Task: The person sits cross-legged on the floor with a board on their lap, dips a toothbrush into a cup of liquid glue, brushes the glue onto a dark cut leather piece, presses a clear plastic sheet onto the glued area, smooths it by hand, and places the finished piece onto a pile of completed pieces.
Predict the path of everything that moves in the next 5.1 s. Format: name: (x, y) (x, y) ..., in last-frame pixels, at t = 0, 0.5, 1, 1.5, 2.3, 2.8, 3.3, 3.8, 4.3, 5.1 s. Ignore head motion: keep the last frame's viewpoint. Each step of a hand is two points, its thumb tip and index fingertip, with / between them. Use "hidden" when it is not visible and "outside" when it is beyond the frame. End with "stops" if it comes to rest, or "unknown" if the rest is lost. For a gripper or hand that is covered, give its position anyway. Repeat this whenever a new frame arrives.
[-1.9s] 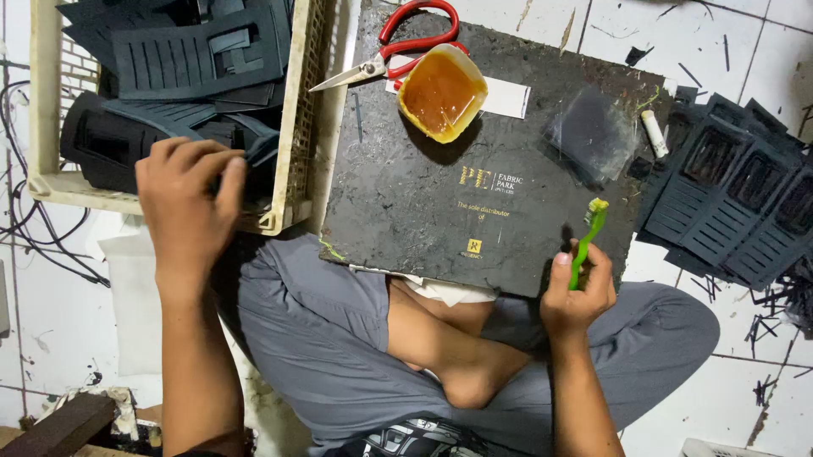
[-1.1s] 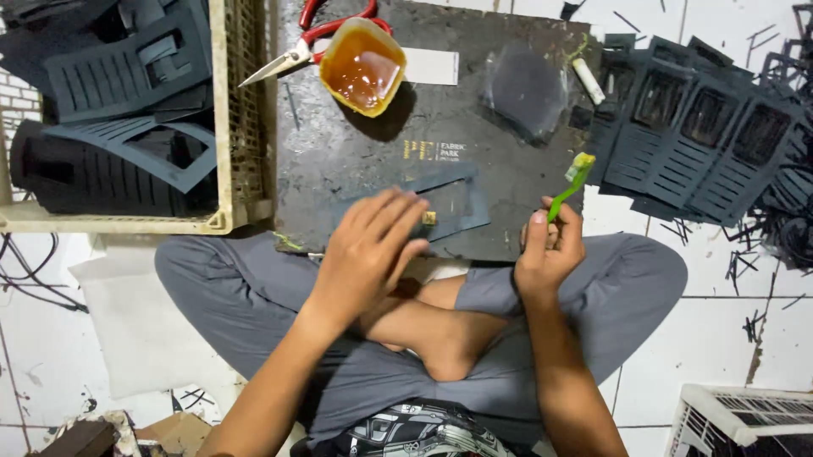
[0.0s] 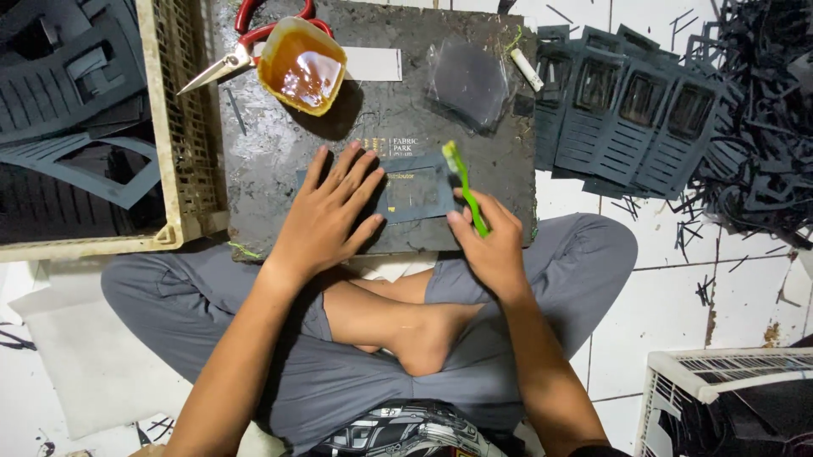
green toothbrush: (466, 190) (441, 225) (561, 212) (544, 196) (553, 148) (572, 167) (564, 144) (572, 193) (547, 236) (412, 273)
left hand: (384, 214)/(385, 167) (379, 226)/(379, 199) (380, 218)/(371, 177) (378, 217)/(371, 180) (375, 219)/(369, 181) (376, 217)/(368, 179) (377, 217)/(367, 179) (376, 214)/(367, 177) (362, 213)/(351, 178) (401, 272)/(393, 267)
right hand: (448, 214)/(454, 194) (453, 250)/(448, 227) (574, 226)/(574, 219) (564, 215)/(559, 213) (575, 166)/(570, 156) (594, 177)/(595, 175) (580, 159)/(580, 157) (587, 211)/(590, 213) (563, 256)/(555, 242) (430, 275)/(416, 267)

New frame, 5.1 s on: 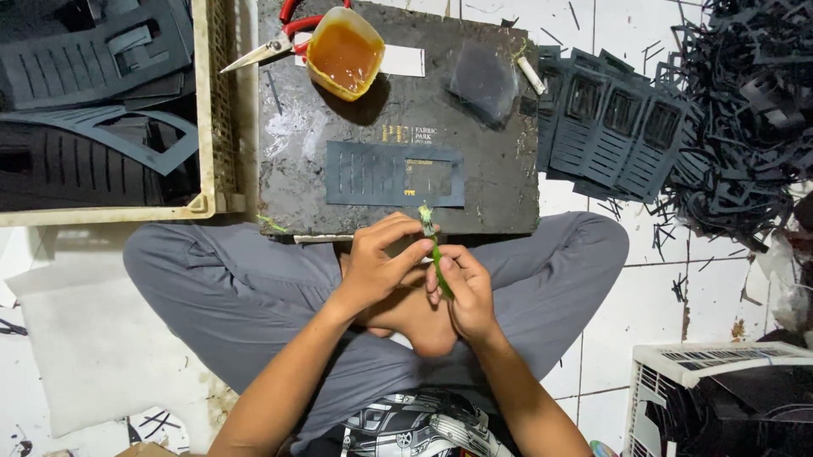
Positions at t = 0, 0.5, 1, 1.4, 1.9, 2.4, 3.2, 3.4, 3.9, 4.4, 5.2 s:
green toothbrush: (436, 251) (427, 251) (419, 255) (417, 249) (416, 247) (423, 254) (393, 240) (397, 234) (382, 226) (406, 165) (353, 54)
left hand: (434, 243)/(426, 239) (428, 240)/(428, 235) (422, 235)/(426, 233) (418, 224)/(424, 225) (413, 217)/(418, 225) (425, 239)/(425, 220) (401, 211)/(408, 204) (402, 212)/(405, 206) (383, 201)/(387, 206) (356, 184)/(354, 163) (366, 184)/(365, 161)
right hand: (447, 258)/(432, 252) (436, 263)/(418, 256) (428, 263)/(410, 260) (429, 262)/(412, 260) (426, 264)/(411, 261) (432, 260)/(414, 258) (444, 253)/(430, 247) (406, 257)/(395, 248) (395, 256)/(377, 257) (423, 189)/(413, 172) (391, 76)/(375, 65)

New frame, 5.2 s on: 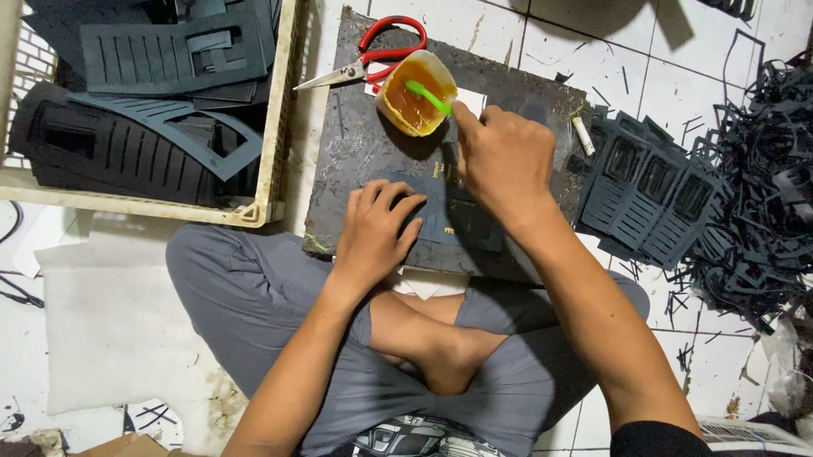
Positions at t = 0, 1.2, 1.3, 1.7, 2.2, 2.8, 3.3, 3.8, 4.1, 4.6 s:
green toothbrush: (438, 103) (508, 227) (497, 228) (488, 215) (486, 225) (474, 260) (507, 273) (504, 270) (508, 269) (455, 144)
right hand: (470, 128)/(457, 116) (531, 244)/(522, 233) (517, 243)/(510, 232) (505, 230)/(499, 220) (502, 239)/(496, 228) (493, 280)/(488, 270) (516, 299)/(517, 286) (511, 297)/(512, 283) (516, 297)/(520, 285) (481, 174)/(478, 159)

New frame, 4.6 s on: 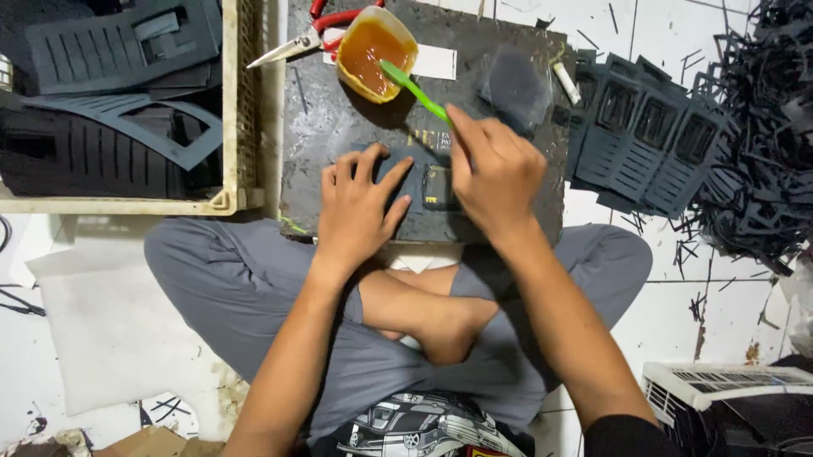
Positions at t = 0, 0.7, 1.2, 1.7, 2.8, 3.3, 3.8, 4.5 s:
green toothbrush: (423, 99) (442, 91) (530, 162) (518, 212) (515, 217) (510, 210) (510, 193) (440, 131)
right hand: (455, 130)/(449, 113) (485, 121)/(465, 108) (559, 194)/(549, 180) (542, 225)/(535, 214) (538, 221)/(531, 216) (535, 219)/(528, 215) (532, 205)/(525, 198) (467, 167)/(462, 151)

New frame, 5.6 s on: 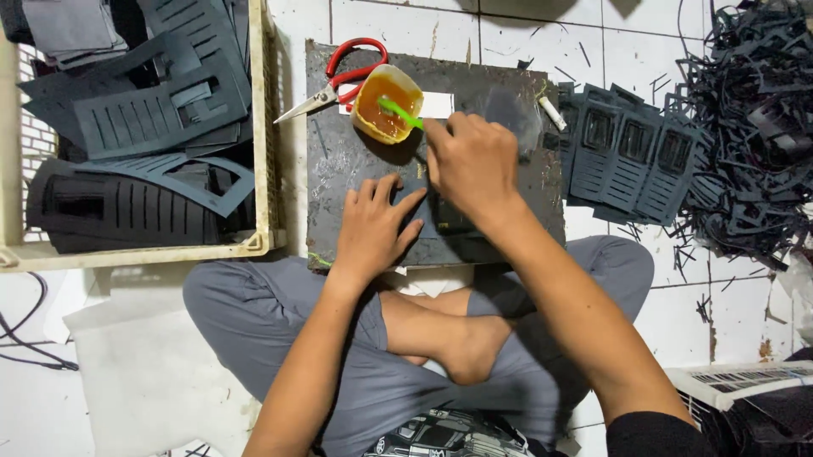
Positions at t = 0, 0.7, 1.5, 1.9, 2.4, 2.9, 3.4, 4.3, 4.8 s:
green toothbrush: (414, 122) (449, 168) (464, 215) (470, 216) (475, 215) (502, 221) (550, 210) (557, 215) (561, 219)
clear plastic sheet: hidden hidden hidden hidden hidden hidden hidden (523, 121) (473, 258)
left hand: (417, 221)/(422, 193) (416, 221)/(421, 192) (416, 219)/(421, 190) (417, 219)/(422, 189) (417, 217)/(421, 189) (417, 219)/(421, 191) (414, 218)/(423, 189) (410, 205)/(411, 170) (461, 273)/(461, 266)
right hand: (431, 137)/(429, 130) (476, 194)/(469, 186) (478, 243)/(475, 229) (483, 246)/(479, 233) (483, 247)/(481, 231) (508, 249)/(508, 237) (549, 228)/(552, 222) (530, 140)/(532, 138) (483, 289)/(490, 281)

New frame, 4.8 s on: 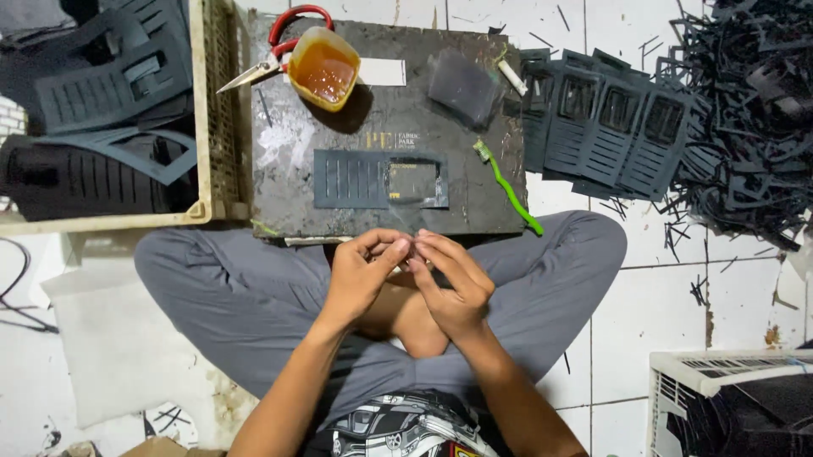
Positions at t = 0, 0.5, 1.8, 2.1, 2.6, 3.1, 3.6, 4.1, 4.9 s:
clear plastic sheet: (412, 228) (419, 266) (425, 284) (425, 281) (420, 269) (418, 277) (422, 285) stops
left hand: (404, 245)/(409, 239) (417, 265)/(412, 270) (431, 284)/(418, 289) (433, 283)/(424, 287) (423, 281)/(428, 289) (426, 283)/(420, 294) (424, 285)/(415, 300) (424, 290)/(413, 302) (426, 294)/(423, 296)
right hand: (412, 258)/(418, 249) (424, 285)/(423, 280) (438, 298)/(428, 306) (431, 293)/(428, 301) (426, 289)/(427, 286) (422, 307)/(423, 296) (431, 303)/(425, 302) (433, 305)/(429, 309) (430, 295)/(430, 298)

